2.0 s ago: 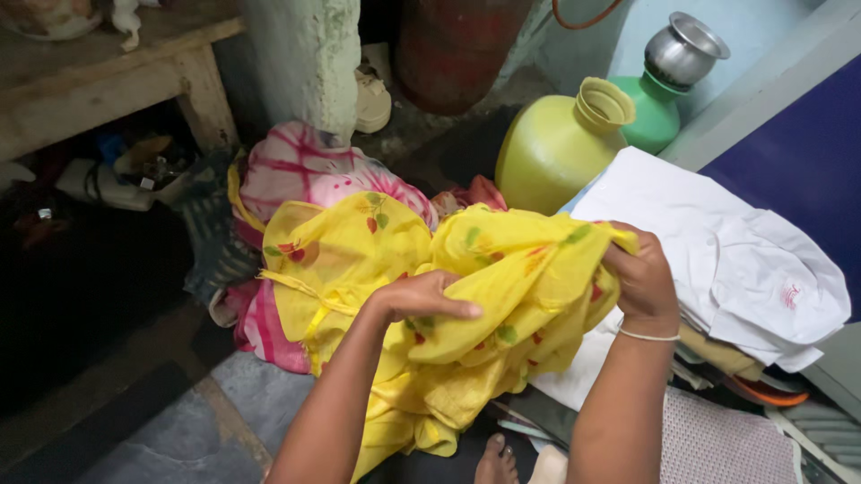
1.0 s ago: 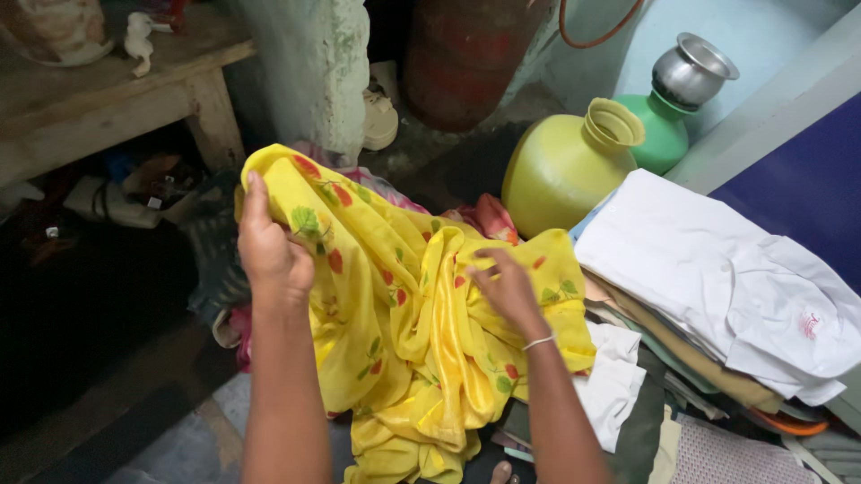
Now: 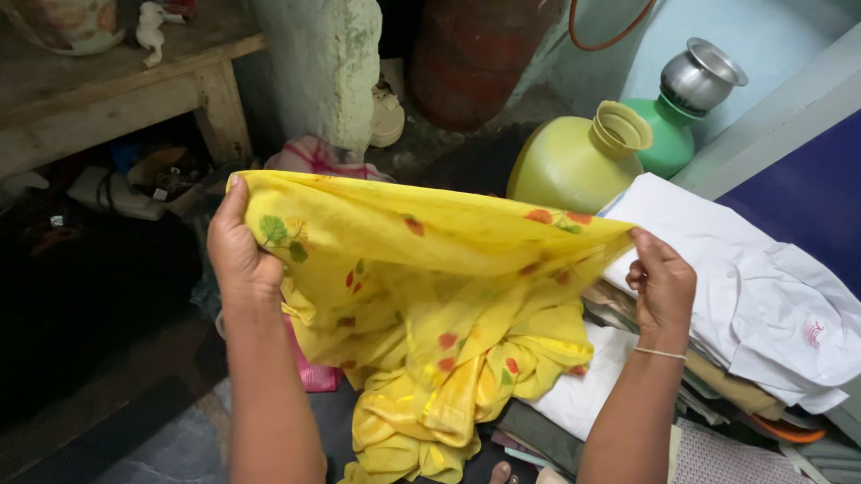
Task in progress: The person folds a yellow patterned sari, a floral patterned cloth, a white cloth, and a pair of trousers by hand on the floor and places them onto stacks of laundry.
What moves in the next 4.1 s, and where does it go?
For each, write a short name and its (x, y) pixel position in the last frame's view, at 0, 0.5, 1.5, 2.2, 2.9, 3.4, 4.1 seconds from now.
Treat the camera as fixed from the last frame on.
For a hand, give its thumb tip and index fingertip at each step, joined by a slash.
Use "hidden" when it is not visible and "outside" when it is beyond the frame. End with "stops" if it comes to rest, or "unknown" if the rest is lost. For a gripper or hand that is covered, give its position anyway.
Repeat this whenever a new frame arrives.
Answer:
yellow patterned sari: (424, 296) (445, 301) (443, 309) (437, 309) (431, 320) stops
left hand: (236, 177)/(251, 172) (350, 205)/(337, 160) (420, 238)/(404, 279) (451, 336)/(458, 265) (443, 226)/(446, 214) (433, 253)/(433, 239) (425, 213)/(452, 221)
right hand: (641, 236)/(633, 233) (601, 233)/(628, 220) (582, 232)/(577, 216) (596, 234)/(584, 219) (479, 278)/(494, 220) (546, 264)/(534, 252) (483, 267)/(483, 247)

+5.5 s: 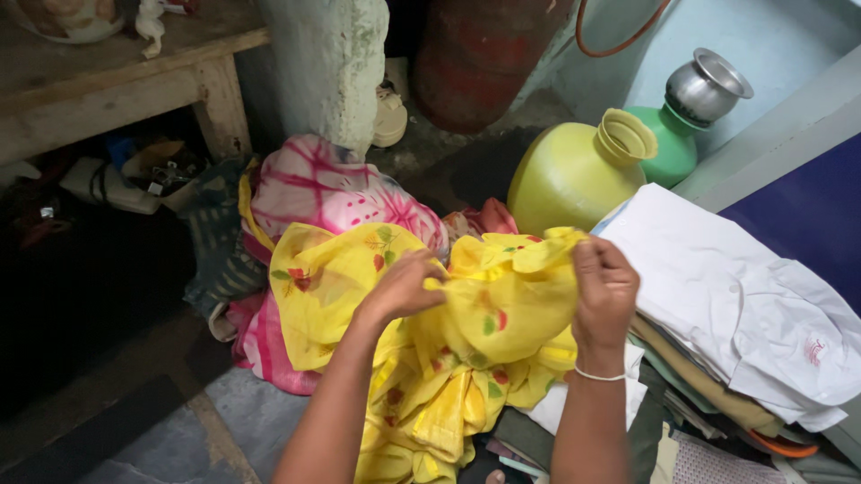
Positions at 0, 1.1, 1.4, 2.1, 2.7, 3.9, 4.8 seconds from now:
yellow patterned sari: (437, 329) (455, 332) (468, 341) (421, 273) (424, 329) (419, 333) (422, 345)
left hand: (440, 297)/(438, 285) (466, 361)/(468, 331) (423, 366)/(415, 346) (316, 207)/(315, 166) (300, 226)/(300, 220) (389, 334)/(384, 311) (456, 301)/(457, 284)
right hand: (584, 245)/(575, 238) (686, 249)/(675, 243) (805, 271)/(779, 260) outside (721, 238)/(707, 241) (801, 271)/(786, 255) (731, 246)/(716, 239)

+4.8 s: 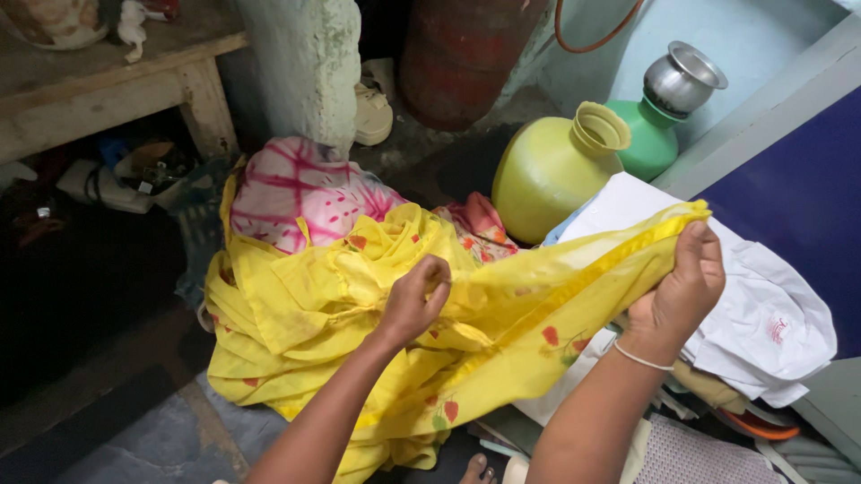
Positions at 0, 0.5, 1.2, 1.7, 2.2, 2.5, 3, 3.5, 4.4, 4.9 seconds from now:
yellow patterned sari: (410, 329) (413, 311) (408, 295) (387, 314) (387, 315) (429, 293) (431, 301) (432, 308) (441, 269) (444, 296)
left hand: (445, 289)/(445, 272) (492, 400)/(482, 344) (360, 245)/(352, 233) (436, 266)/(446, 251) (433, 279)/(437, 240) (372, 274)/(372, 253) (360, 276)/(367, 262) (376, 277)/(379, 281) (242, 166)/(235, 147) (358, 222)/(365, 206)
right hand: (701, 223)/(687, 217) (703, 220)/(689, 214) (822, 296)/(808, 282) (590, 239)/(585, 217) (529, 253)/(521, 241) (693, 238)/(702, 224) (718, 257)/(713, 247) (717, 257)/(708, 244) (765, 271)/(759, 261) (734, 272)/(742, 271)

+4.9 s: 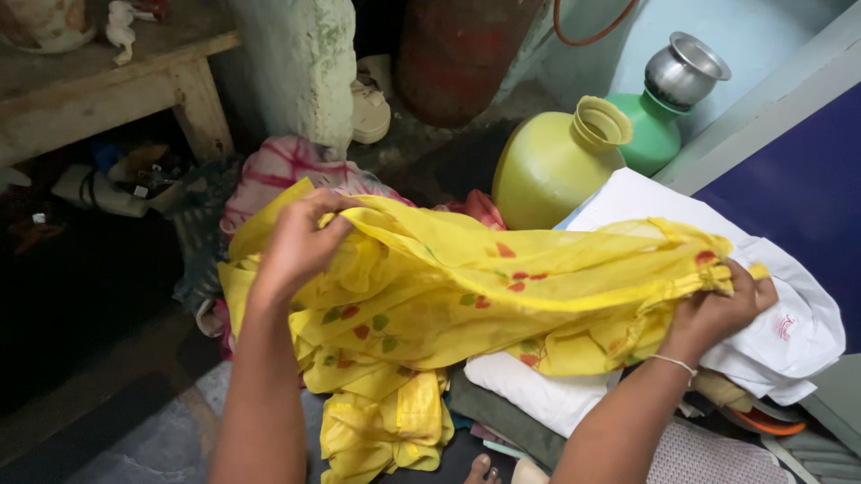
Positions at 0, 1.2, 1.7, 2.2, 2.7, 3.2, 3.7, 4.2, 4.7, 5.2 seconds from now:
yellow patterned sari: (437, 296) (444, 303) (423, 313) (405, 311) (421, 307) (443, 286) (436, 288) (397, 302) (388, 319) (390, 252)
left hand: (347, 222)/(355, 205) (292, 206)/(294, 195) (446, 271)/(450, 271) (451, 234)/(456, 216) (461, 367)/(458, 287) (352, 192)/(358, 184) (345, 200)/(339, 176) (414, 406)/(404, 344) (415, 383)/(415, 352) (412, 268)/(400, 253)
right hand: (733, 268)/(741, 267) (689, 250)/(683, 234) (590, 279)/(573, 265) (518, 282)/(505, 228) (627, 236)/(609, 221) (796, 276)/(776, 234) (770, 268)/(757, 230) (544, 236)/(532, 230) (433, 277)/(433, 275) (455, 235)/(457, 227)

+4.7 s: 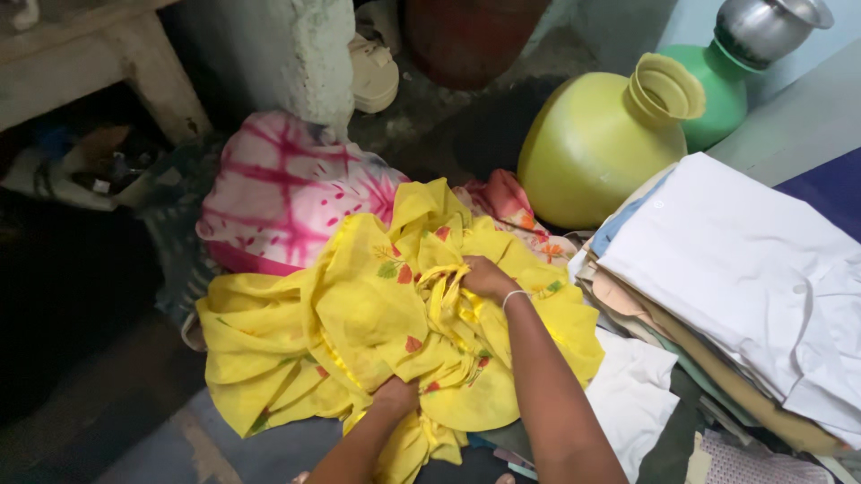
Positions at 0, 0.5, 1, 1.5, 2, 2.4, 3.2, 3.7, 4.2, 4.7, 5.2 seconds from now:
yellow patterned sari: (397, 323) (399, 248) (441, 294) (504, 377) (487, 363) (456, 341) (575, 265) (530, 353) (445, 396) (431, 404) (479, 391)
left hand: (427, 392)/(427, 356) (425, 266)/(411, 247) (384, 245)/(369, 212) (352, 331)/(344, 317) (409, 351)/(402, 339) (400, 357)/(401, 346) outside (207, 190)/(217, 160) (430, 363)/(437, 330) (505, 434)/(522, 398) (339, 341)/(340, 331)
right hand: (450, 277)/(449, 273) (478, 229)/(480, 219) (715, 247)/(711, 229) outside outside (595, 407)/(601, 384) outside outside (617, 388)/(590, 365) (517, 412)/(502, 389) outside

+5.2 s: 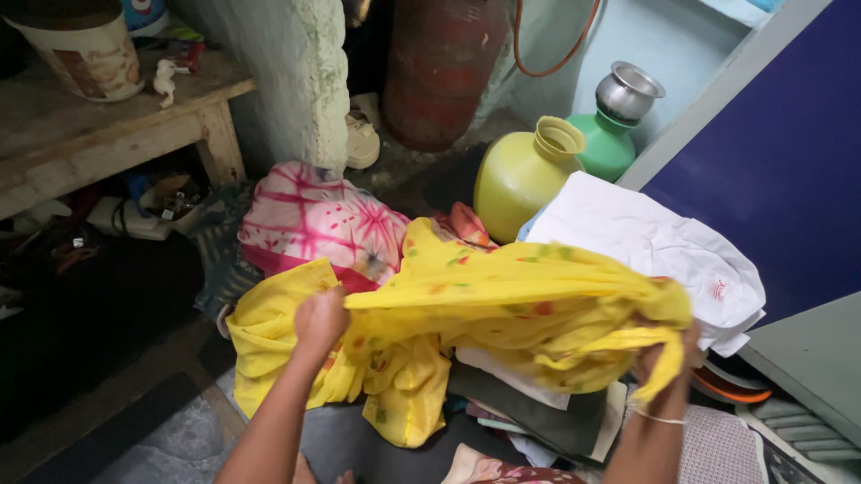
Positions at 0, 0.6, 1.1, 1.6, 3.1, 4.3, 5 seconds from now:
yellow patterned sari: (437, 316) (431, 318) (406, 334) (427, 330) (450, 339) (385, 264) (384, 291)
left hand: (341, 303)/(341, 298) (337, 241)/(337, 230) (458, 322)/(454, 310) (405, 331)/(412, 313) (395, 390)/(394, 363) (413, 237)/(407, 200) (400, 285)/(399, 269)
right hand: (657, 302)/(654, 286) (682, 333)/(666, 307) (480, 325)/(473, 306) (532, 331)/(531, 317) (579, 398)/(594, 367) (409, 179)/(404, 169) (437, 285)/(435, 256)

